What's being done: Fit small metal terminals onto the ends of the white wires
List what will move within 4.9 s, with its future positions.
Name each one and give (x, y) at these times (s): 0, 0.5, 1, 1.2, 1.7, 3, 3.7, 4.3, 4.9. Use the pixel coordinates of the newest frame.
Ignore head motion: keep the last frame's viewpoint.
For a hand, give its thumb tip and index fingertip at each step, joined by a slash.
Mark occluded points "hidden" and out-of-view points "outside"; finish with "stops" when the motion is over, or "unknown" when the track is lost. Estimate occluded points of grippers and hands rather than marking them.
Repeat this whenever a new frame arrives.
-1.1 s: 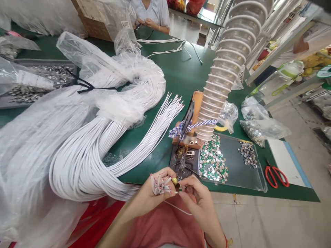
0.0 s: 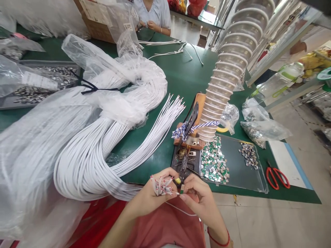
bundle of white wires: (162, 186) (162, 188) (163, 191) (162, 189) (161, 181) (163, 179) (162, 183) (158, 207) (141, 210)
small green and metal connector: (182, 189) (181, 190) (181, 192) (182, 190) (180, 179) (179, 176) (180, 178) (178, 199) (188, 221)
left hand: (179, 193)/(177, 183) (180, 196)/(176, 189) (180, 198)/(174, 201) (179, 196)/(178, 187) (175, 183)/(173, 189) (179, 178)/(176, 182) (175, 181)/(175, 186) (174, 201)/(171, 214) (164, 212)/(167, 213)
right hand: (180, 193)/(183, 198) (179, 193)/(182, 198) (178, 196)/(181, 200) (179, 193)/(184, 200) (195, 181)/(190, 190) (184, 179)/(183, 184) (189, 181)/(188, 187) (180, 199)/(179, 201) (187, 219)/(186, 228)

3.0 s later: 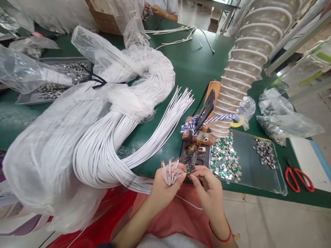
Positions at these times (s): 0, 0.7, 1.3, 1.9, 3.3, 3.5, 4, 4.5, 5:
bundle of white wires: (171, 173) (170, 177) (167, 200) (150, 201) (139, 205) (120, 214) (168, 200) (165, 199) (167, 189)
small green and metal connector: (188, 171) (188, 174) (186, 194) (196, 216) hidden hidden hidden hidden hidden
small green and metal connector: hidden hidden hidden hidden hidden hidden hidden (191, 208) (189, 197)
left hand: (187, 174)/(184, 177) (184, 176)/(183, 181) (182, 196)/(179, 208) (173, 206)/(175, 205) (153, 192)/(150, 207) (138, 218)/(133, 235) (187, 209)/(189, 206) (185, 206)/(180, 213) (190, 195)/(189, 198)
right hand: (193, 175)/(191, 180) (198, 177)/(197, 183) (189, 193)/(187, 195) (196, 214)/(195, 223) (172, 215)/(172, 223) (185, 203)/(184, 208) (191, 211)/(187, 215) (188, 213)/(188, 214) (191, 196)/(191, 210)

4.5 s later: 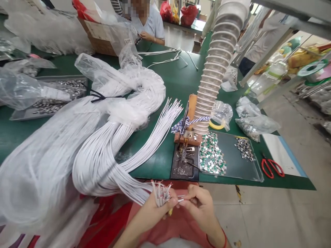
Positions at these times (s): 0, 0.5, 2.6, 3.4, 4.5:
bundle of white wires: (161, 195) (162, 185) (166, 177) (164, 176) (164, 174)
small green and metal connector: (184, 198) (182, 189) (184, 182) (183, 178) (182, 176)
left hand: (179, 197)/(175, 207) (183, 187)/(182, 191) (183, 182)/(178, 185) (180, 178)/(178, 181) (178, 174)/(177, 177)
right hand: (181, 200)/(183, 206) (183, 187)/(185, 202) (187, 176)/(187, 182) (187, 174)/(188, 179) (188, 178)/(187, 178)

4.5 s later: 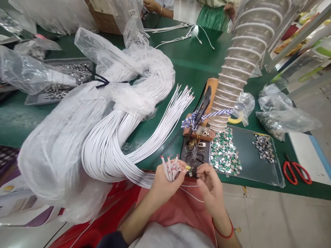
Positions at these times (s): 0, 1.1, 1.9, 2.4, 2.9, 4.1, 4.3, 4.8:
bundle of white wires: (171, 169) (173, 168) (171, 168) (171, 166) (171, 168) (173, 165) stops
right hand: (197, 176)/(196, 176) (194, 167)/(195, 174) (192, 169)/(192, 179) (193, 168)/(194, 178) (193, 168)/(194, 178) stops

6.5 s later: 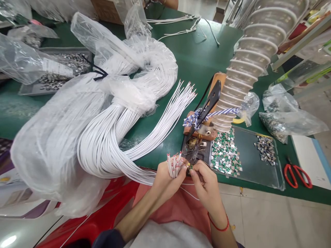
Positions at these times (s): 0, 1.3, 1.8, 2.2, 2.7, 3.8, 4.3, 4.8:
bundle of white wires: (175, 165) (173, 184) (174, 184) (172, 185) (173, 176) (173, 171) (172, 167) (170, 174)
small green and metal connector: (189, 168) (190, 179) (190, 180) (190, 180) (189, 171) (189, 166) (190, 165) (187, 167)
left hand: (184, 166)/(186, 169) (187, 181)/(187, 189) (188, 178)/(185, 192) (186, 180)/(183, 193) (184, 173)/(185, 180) (184, 167)/(186, 174) (185, 165)/(184, 175) (182, 169)/(182, 178)
right hand: (191, 170)/(192, 181) (194, 179)/(189, 182) (193, 182)/(188, 178) (190, 184)/(187, 179) (203, 178)/(199, 178) (194, 170)/(194, 174) (195, 166)/(195, 171) (201, 170)/(200, 176)

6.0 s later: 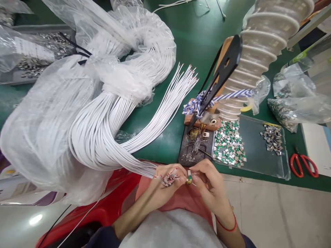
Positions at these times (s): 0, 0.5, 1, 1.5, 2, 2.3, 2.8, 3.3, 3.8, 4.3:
bundle of white wires: (169, 178) (172, 173) (172, 175) (171, 177) (170, 171) (169, 161) (169, 155) (168, 159) (165, 174) (161, 185)
small green and metal connector: (189, 177) (191, 182) (191, 184) (191, 185) (190, 175) (190, 163) (192, 159) (191, 161) (188, 174) (197, 181)
left hand: (189, 175)/(185, 189) (190, 175)/(184, 187) (192, 178)/(184, 186) (192, 180)/(186, 185) (186, 168)/(187, 172) (186, 161)/(185, 164) (188, 157)/(185, 160) (187, 159)/(185, 163) (185, 172)/(185, 177) (179, 188)/(179, 193)
right hand: (194, 175)/(190, 175) (192, 180)/(194, 189) (192, 181)/(196, 192) (196, 184)/(193, 189) (192, 172)/(193, 182) (205, 165)/(202, 168) (198, 160)/(196, 164) (201, 162)/(198, 166) (191, 175)/(188, 178) (198, 181)/(190, 184)

